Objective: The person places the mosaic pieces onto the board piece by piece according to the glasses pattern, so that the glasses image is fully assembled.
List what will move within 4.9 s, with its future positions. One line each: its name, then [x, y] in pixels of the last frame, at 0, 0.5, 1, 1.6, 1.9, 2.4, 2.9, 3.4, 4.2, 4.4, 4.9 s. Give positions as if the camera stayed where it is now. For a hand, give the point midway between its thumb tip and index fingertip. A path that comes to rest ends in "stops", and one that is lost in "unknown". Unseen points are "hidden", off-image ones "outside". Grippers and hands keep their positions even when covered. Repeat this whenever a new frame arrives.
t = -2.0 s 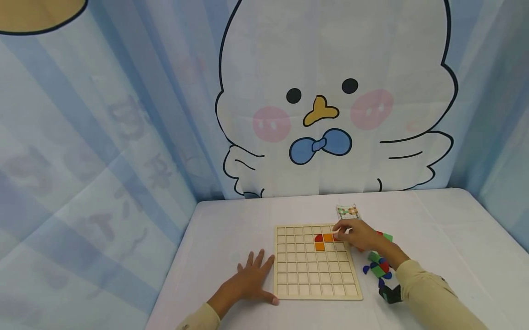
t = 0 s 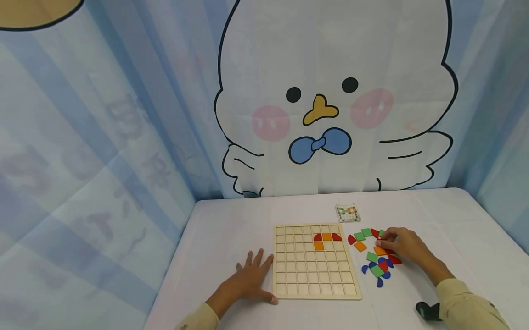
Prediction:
red quarter-circle mosaic piece: [383, 240] [384, 238] [383, 238] [383, 239] [381, 238] [373, 242] [362, 243] [352, 245] [336, 249] [333, 252] [326, 254]
right hand: [379, 242] [378, 241] [377, 242] [377, 244] [375, 242] [367, 243] [358, 245] [350, 247] [335, 250] [333, 252] [327, 254]

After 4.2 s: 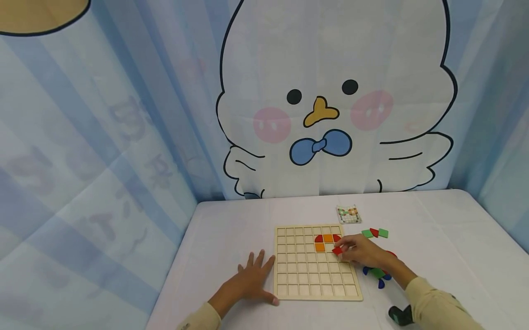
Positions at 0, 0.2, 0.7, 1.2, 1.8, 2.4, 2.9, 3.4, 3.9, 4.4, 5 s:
red quarter-circle mosaic piece: [337, 250] [334, 253] [328, 255] [323, 256] stops
right hand: [336, 251] [334, 253] [328, 255] [323, 257] [323, 257] [323, 256] [324, 256] [325, 255] [329, 248] [353, 242] [360, 246]

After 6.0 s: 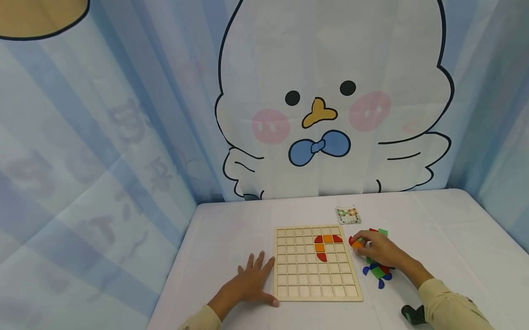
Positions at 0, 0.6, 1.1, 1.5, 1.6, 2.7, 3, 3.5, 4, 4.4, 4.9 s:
orange square mosaic piece: [357, 245] [351, 245] [345, 250] [343, 252] [342, 253] [334, 255] stops
right hand: [352, 246] [347, 246] [343, 250] [341, 252] [340, 253] [333, 255] [332, 255] [331, 256] [332, 257] [332, 257] [334, 252]

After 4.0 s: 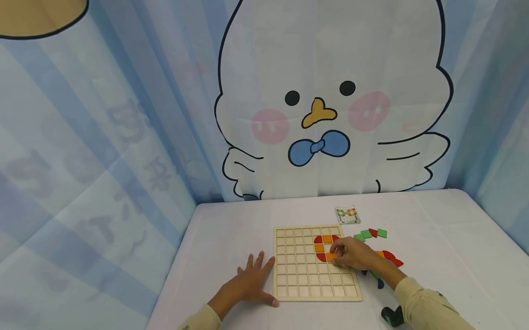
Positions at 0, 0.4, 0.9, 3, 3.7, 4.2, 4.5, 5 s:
right hand: [331, 257] [331, 257] [334, 252] [347, 241] [348, 245] [349, 248] stops

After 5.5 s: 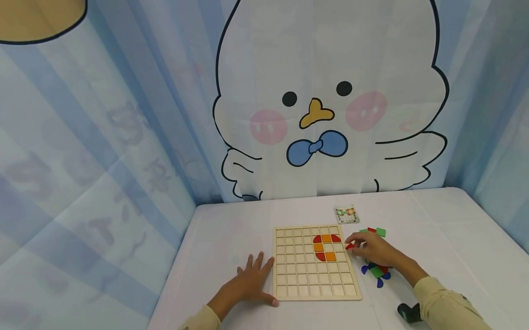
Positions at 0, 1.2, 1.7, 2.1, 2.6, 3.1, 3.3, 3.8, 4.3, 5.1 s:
red quarter-circle mosaic piece: [350, 246] [339, 254] stops
right hand: [347, 247] [337, 253] [338, 253] [338, 254] [338, 254] [343, 243] [351, 240] [368, 246] [378, 252] [376, 252]

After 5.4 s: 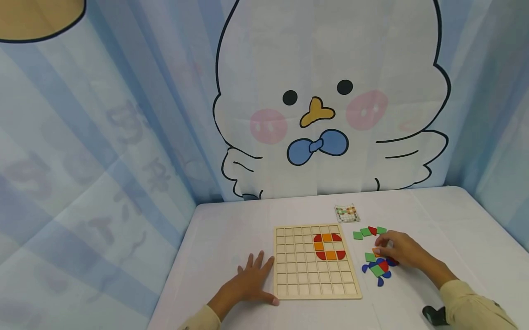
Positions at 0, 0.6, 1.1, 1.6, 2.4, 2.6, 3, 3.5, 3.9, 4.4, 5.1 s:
orange square mosaic piece: [377, 250] [377, 248] [378, 248] [376, 248] [376, 248] [377, 248] [375, 246] [368, 242] [359, 245] [350, 243] [340, 244]
right hand: [374, 249] [375, 249] [375, 249] [375, 248] [376, 249] [375, 249] [372, 248] [362, 244] [356, 246] [348, 243] [339, 244]

